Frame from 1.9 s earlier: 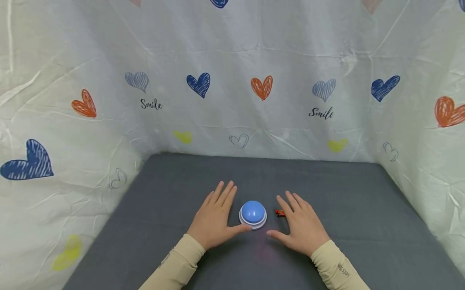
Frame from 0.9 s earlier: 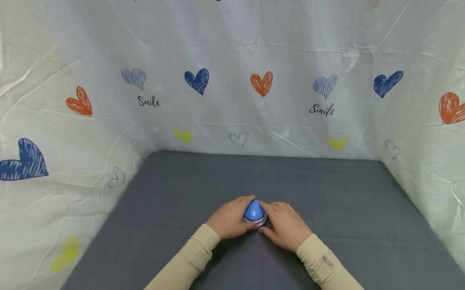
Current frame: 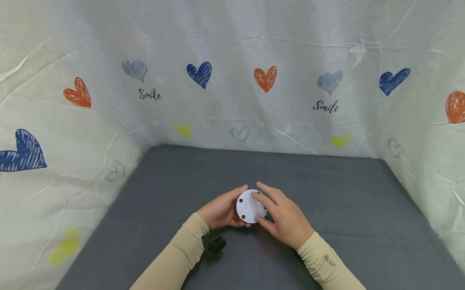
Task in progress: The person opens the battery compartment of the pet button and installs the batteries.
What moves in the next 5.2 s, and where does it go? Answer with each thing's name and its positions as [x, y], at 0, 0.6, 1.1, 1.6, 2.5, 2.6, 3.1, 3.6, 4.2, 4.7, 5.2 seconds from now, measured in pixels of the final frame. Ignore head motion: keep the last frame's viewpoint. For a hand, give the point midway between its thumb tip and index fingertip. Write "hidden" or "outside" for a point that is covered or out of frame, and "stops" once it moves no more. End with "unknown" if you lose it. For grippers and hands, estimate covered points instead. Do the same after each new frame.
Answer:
blue and white pet button: [251, 206] [249, 212] [250, 214] [257, 217] [258, 215] stops
white battery cover: hidden hidden hidden hidden [261, 220] [260, 220] [261, 220] [256, 217] [306, 219] [309, 219] [312, 219]
left hand: [238, 193] [238, 203] [239, 204] [240, 208] [249, 215] stops
right hand: [240, 204] [239, 218] [238, 219] [241, 220] [244, 218] [245, 219] [244, 219] [248, 219] [293, 222] [268, 201] [269, 203]

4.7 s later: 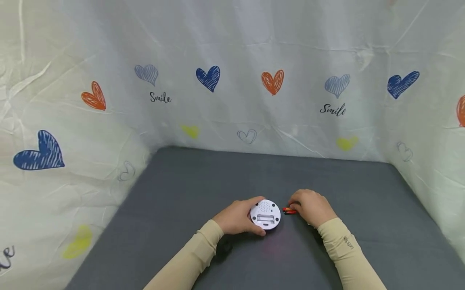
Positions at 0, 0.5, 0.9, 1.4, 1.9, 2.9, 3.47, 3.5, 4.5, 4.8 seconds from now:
red and black battery: [288, 209] [289, 206] [268, 215] [266, 216] [266, 216] [264, 214] [264, 214] [264, 214] hidden hidden
red and black battery: [291, 213] [291, 213] hidden hidden hidden [289, 213] [286, 205] [284, 205] [271, 212] [266, 215]
right hand: [275, 202] [276, 204] [258, 213] [259, 209] [260, 205] [269, 205] [271, 205] [270, 204] [246, 214] [246, 213]

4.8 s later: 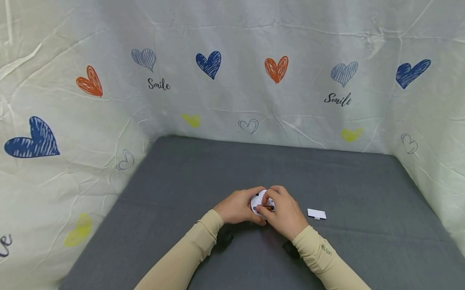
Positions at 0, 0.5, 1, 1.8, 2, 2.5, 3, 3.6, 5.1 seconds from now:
blue and white pet button: [263, 204] [265, 205] [267, 206] [267, 206] [266, 206] [264, 206] [263, 205] [268, 206] [272, 196]
white battery cover: [317, 214] [317, 214] [313, 213] [307, 212] [287, 210] [261, 212] [262, 210] [269, 211] [274, 200]
left hand: [254, 207] [255, 207] [254, 204] [254, 205] [253, 205] [254, 206] [254, 205] [257, 206] [254, 190]
right hand: [247, 205] [251, 205] [276, 205] [293, 215] [276, 213] [254, 215] [254, 212] [259, 209] [265, 192]

